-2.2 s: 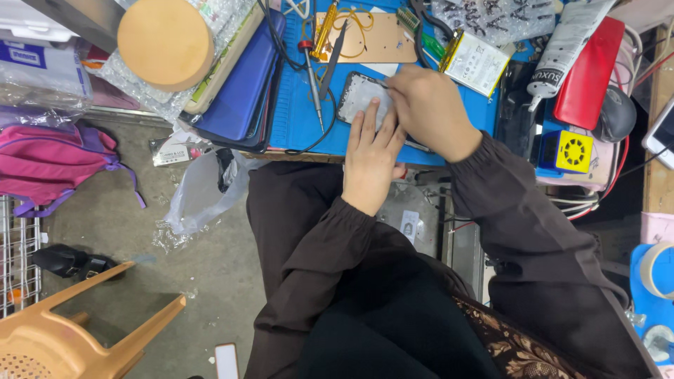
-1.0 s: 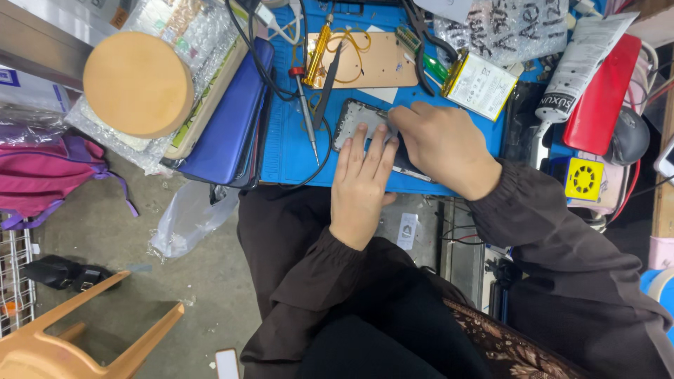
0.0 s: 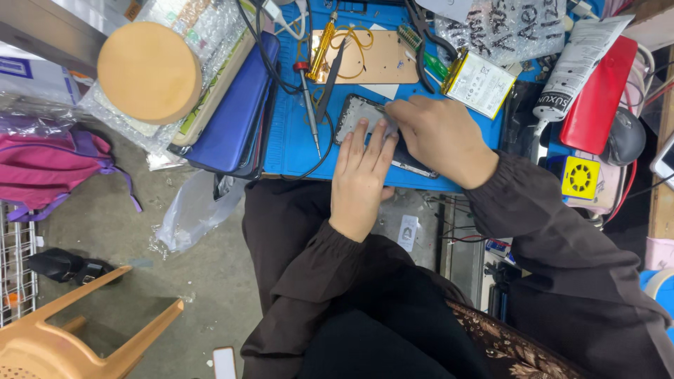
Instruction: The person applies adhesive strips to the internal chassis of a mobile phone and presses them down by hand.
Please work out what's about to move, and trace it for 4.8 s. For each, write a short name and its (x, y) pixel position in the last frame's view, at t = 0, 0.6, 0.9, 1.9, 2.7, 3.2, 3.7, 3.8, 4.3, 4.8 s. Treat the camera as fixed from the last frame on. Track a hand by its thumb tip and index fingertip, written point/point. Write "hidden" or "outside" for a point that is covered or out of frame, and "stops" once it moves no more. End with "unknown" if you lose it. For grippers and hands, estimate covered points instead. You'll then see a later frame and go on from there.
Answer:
grey and black phone chassis: (389, 136) (385, 126) (384, 122) (379, 105) (391, 121) (397, 124) (398, 122) (397, 120) stops
left hand: (387, 190)/(393, 134) (383, 180)/(387, 126) (382, 176)/(386, 123) (386, 153)/(393, 82) (390, 174)/(393, 120) (399, 178)/(399, 120) (400, 177)/(403, 116) (400, 175)/(402, 117) (401, 173)/(402, 113) (398, 170)/(399, 110)
right hand: (402, 121)/(395, 113) (391, 107)/(385, 99) (388, 103)/(382, 97) (351, 77)/(341, 62) (395, 106)/(375, 86) (397, 108)/(377, 86) (401, 106)/(386, 86) (396, 106)/(380, 81) (401, 104)/(386, 81) (394, 101)/(383, 79)

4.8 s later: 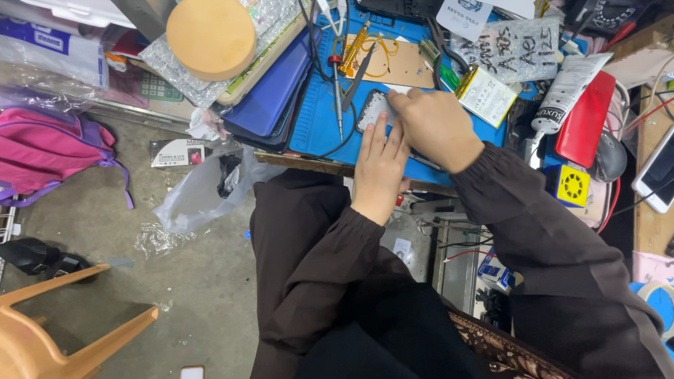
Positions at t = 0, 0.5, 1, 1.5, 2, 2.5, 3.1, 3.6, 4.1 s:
grey and black phone chassis: (403, 132) (403, 130) (400, 129) (399, 130) (396, 128) (397, 129) (399, 143) (402, 153) (404, 152)
small thin metal blade: hidden hidden hidden hidden (387, 85) (428, 119) (430, 132) hidden hidden
left hand: (401, 184)/(408, 125) (397, 180)/(407, 125) (397, 179)/(405, 128) (396, 182)/(405, 128) (394, 180)/(401, 127) (402, 158)/(398, 123) (401, 169)/(393, 136) (407, 179)/(397, 149) (407, 178)/(398, 146)
right hand: (404, 117)/(396, 96) (401, 120)/(393, 95) (391, 108)/(382, 87) (387, 101)/(377, 89) (383, 93)/(366, 76) (423, 126)/(427, 114) (439, 142)/(436, 130) (433, 156)/(416, 133) (433, 149)/(419, 126)

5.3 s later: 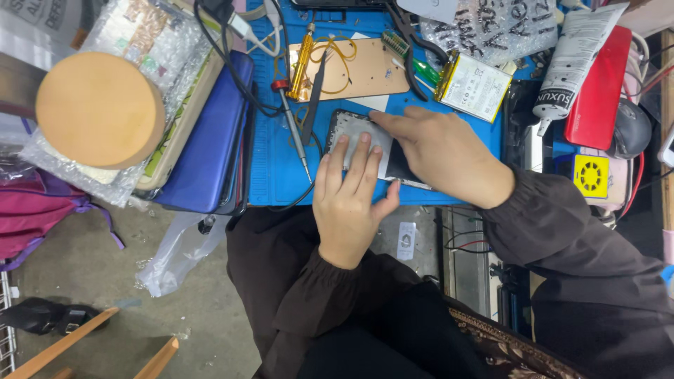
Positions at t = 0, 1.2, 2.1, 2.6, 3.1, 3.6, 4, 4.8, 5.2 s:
grey and black phone chassis: (384, 152) (380, 142) (383, 141) (382, 141) (382, 140) (377, 135) stops
small thin metal blade: hidden hidden (413, 106) (409, 120) hidden hidden hidden hidden hidden
left hand: (392, 180)/(376, 149) (385, 171)/(370, 137) (388, 168)/(371, 137) (388, 169)/(371, 136) (390, 169)/(372, 136) (384, 167)/(368, 133) stops
right hand: (401, 137)/(380, 117) (393, 126)/(368, 106) (426, 120)/(413, 103) (422, 131)/(407, 114) (417, 127)/(395, 109) (377, 111)/(361, 97) (372, 111)/(355, 95) (406, 118)/(392, 104) (395, 116)/(379, 99)

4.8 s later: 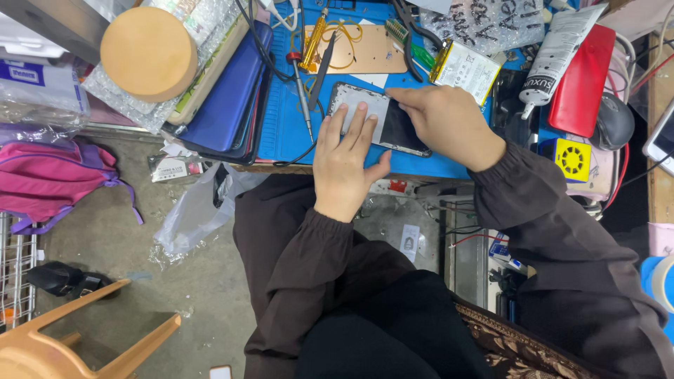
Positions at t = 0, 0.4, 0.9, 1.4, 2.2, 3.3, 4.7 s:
grey and black phone chassis: (380, 120) (380, 119) (384, 115) (383, 114) (379, 111) (394, 114) (416, 133)
left hand: (387, 153)/(373, 116) (387, 152)/(373, 116) (388, 148)/(375, 114) (389, 147)/(374, 114) (403, 173)/(404, 162) (409, 136)/(394, 96) (443, 164)/(420, 106)
right hand: (409, 109)/(397, 96) (399, 107)/(386, 91) (392, 99)/(377, 83) (376, 93)/(360, 77) (432, 171)/(425, 161) (415, 156)/(446, 110) (421, 100)/(411, 81)

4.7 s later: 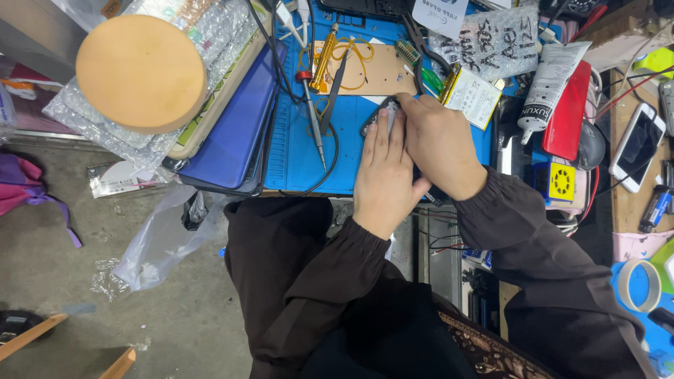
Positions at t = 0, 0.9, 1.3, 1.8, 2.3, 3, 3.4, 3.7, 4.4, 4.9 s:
left hand: (429, 178)/(409, 122) (414, 167)/(406, 126) (410, 166)/(400, 126) (411, 165)/(398, 124) (422, 168)/(404, 121) (423, 173)/(405, 125) (416, 167)/(402, 128) (410, 167)/(397, 126) (406, 168)/(394, 129) (401, 166)/(389, 126)
right hand: (411, 117)/(402, 97) (402, 103)/(392, 93) (398, 101)/(384, 89) (399, 113)/(393, 97) (405, 113)/(414, 107) (404, 110)/(412, 109) (397, 100)/(400, 96) (396, 98)/(389, 91) (383, 100)/(379, 95) (406, 108)/(388, 96)

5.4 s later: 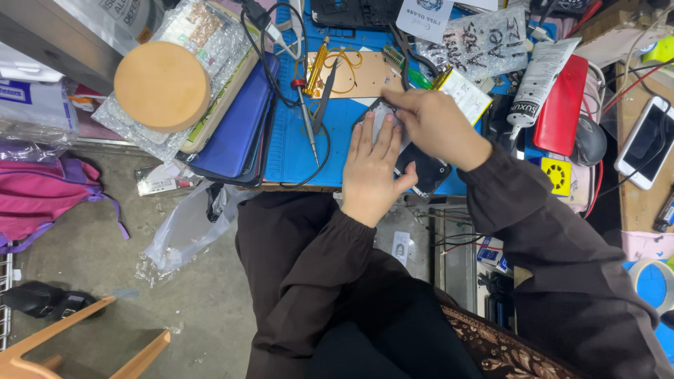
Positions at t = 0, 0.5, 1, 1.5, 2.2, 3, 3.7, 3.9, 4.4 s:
small thin metal blade: hidden hidden hidden (419, 167) (394, 172) hidden hidden hidden hidden
left hand: (410, 164)/(397, 127) (411, 165)/(398, 126) (399, 160)/(396, 128) (382, 178)/(361, 185) (387, 186)/(386, 172) (394, 172)/(392, 145) (392, 168)/(390, 144) stops
right hand: (399, 113)/(387, 97) (406, 110)/(384, 90) (412, 155)/(400, 136) (409, 183)/(417, 176) (427, 191)/(402, 171) (411, 145)/(399, 123) (411, 139)/(398, 121) stops

